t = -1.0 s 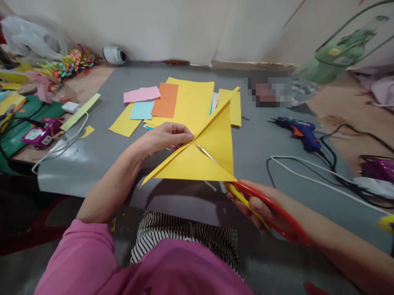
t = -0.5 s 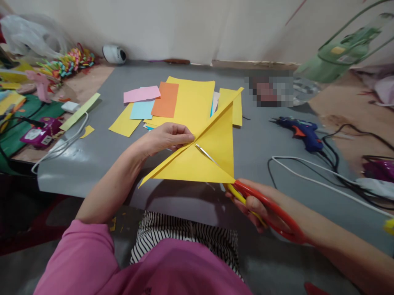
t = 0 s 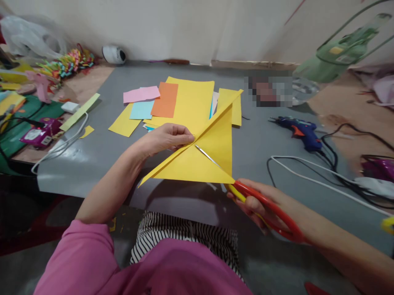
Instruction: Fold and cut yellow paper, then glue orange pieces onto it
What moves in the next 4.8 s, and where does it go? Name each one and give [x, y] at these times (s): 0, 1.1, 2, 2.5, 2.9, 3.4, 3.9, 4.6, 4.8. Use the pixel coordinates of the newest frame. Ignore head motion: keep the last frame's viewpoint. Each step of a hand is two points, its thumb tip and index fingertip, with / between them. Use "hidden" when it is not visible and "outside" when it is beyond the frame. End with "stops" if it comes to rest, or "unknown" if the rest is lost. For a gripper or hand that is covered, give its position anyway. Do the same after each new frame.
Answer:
folded yellow paper: [204, 156] [204, 154] [204, 155] [198, 148] [201, 156] [205, 179] [201, 194] [204, 191] [205, 188]
scissors with red and yellow handles: [240, 188] [240, 189] [240, 190] [246, 150] [246, 143] stops
left hand: [194, 139]/[187, 144] [194, 138]/[189, 144] [195, 140]/[188, 145] [191, 136]/[187, 139] [197, 143]/[199, 143] [184, 222]/[195, 177] [184, 208]/[193, 196] [182, 182]/[186, 178] [179, 173]/[180, 176]
right hand: [239, 197]/[233, 200] [235, 199]/[232, 201] [235, 193]/[235, 200] [245, 158]/[257, 162] [236, 162]/[224, 151] [214, 211]/[214, 175] [206, 230]/[208, 206] [203, 228]/[201, 203] [204, 226]/[201, 199]

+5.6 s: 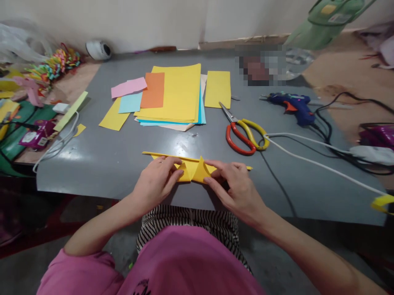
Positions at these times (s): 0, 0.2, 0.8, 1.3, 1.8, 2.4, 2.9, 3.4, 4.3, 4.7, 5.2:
folded yellow paper: [193, 170] [193, 170] [194, 170] [195, 167] [194, 161] stops
left hand: [180, 168]/[180, 166] [181, 164]/[181, 161] [190, 176]/[188, 168] [190, 175]/[191, 163] [190, 170]/[190, 163] [188, 171]/[192, 165] [195, 178]/[195, 166] [193, 182]/[194, 169] [185, 176]/[191, 171] [191, 182]/[192, 172] [191, 186]/[196, 171]
right hand: [208, 175]/[202, 164] [204, 179]/[200, 174] [204, 179]/[199, 175] [206, 172]/[201, 165] [200, 173]/[200, 169] [201, 170]/[200, 164] [202, 171]/[200, 165] [202, 174]/[200, 168] stops

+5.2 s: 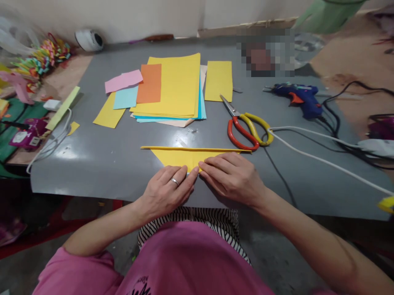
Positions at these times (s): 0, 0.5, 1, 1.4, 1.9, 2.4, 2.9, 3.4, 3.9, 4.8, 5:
left hand: [192, 184]/[197, 169] [193, 188]/[194, 169] [190, 188]/[192, 171] [195, 194]/[197, 173] [197, 195]/[196, 172] [198, 193]/[196, 173] [198, 196]/[196, 173] [192, 193]/[188, 170] [166, 183]/[162, 162] [189, 170]/[189, 159] [191, 170]/[190, 161]
right hand: [202, 171]/[200, 167] [202, 171]/[200, 166] [201, 171]/[200, 165] [202, 170]/[200, 165] [203, 185]/[199, 174] [209, 189]/[209, 172] [191, 190]/[187, 166] [188, 195]/[186, 168] [189, 194]/[188, 169] [204, 175]/[202, 165] [203, 168]/[202, 154]

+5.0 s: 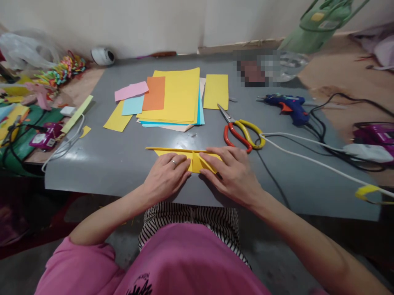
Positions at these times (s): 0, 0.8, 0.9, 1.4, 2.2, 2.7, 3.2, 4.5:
folded yellow paper: [195, 161] [194, 160] [193, 160] [188, 154] [190, 159] [191, 157] [187, 152] [191, 152]
left hand: [190, 170]/[190, 162] [191, 167]/[191, 153] [191, 167]/[190, 154] [187, 168]/[180, 156] [190, 152]/[187, 153] [187, 154]/[187, 158] [178, 141]/[189, 138] [192, 146]/[190, 150]
right hand: [201, 168]/[200, 156] [199, 164]/[197, 157] [199, 166]/[195, 158] [194, 163]/[198, 158] [199, 155]/[200, 157] [202, 155]/[200, 158] [204, 153]/[200, 153] [201, 150]/[201, 152]

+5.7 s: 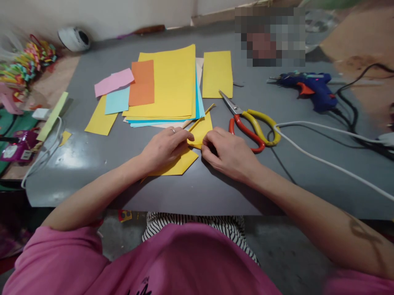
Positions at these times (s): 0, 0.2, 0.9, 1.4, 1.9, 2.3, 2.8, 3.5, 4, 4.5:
left hand: [186, 142]/[190, 141] [187, 142]/[191, 140] [189, 142]/[192, 140] [184, 143]/[193, 144] [194, 154]/[194, 141] [189, 148]/[188, 147] [190, 152]/[195, 147] stops
right hand: [204, 145]/[205, 149] [205, 145]/[205, 149] [204, 144]/[207, 148] [204, 145]/[207, 147] [204, 144]/[206, 147] [203, 144]/[206, 146] [205, 144]/[205, 145] [207, 145]/[205, 147] [206, 145]/[207, 150] [203, 148]/[197, 146]

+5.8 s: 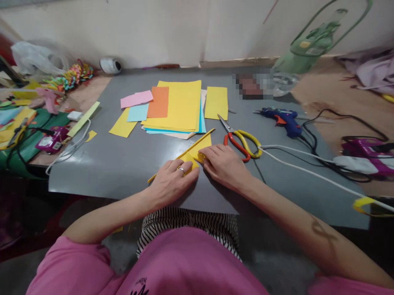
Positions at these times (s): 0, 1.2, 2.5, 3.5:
folded yellow paper: [191, 156] [183, 170] stops
left hand: [191, 174]/[195, 169] [172, 170]/[173, 171] [172, 166]/[169, 170] [171, 165]/[168, 169]
right hand: [204, 159]/[200, 155] [186, 168]/[185, 166] stops

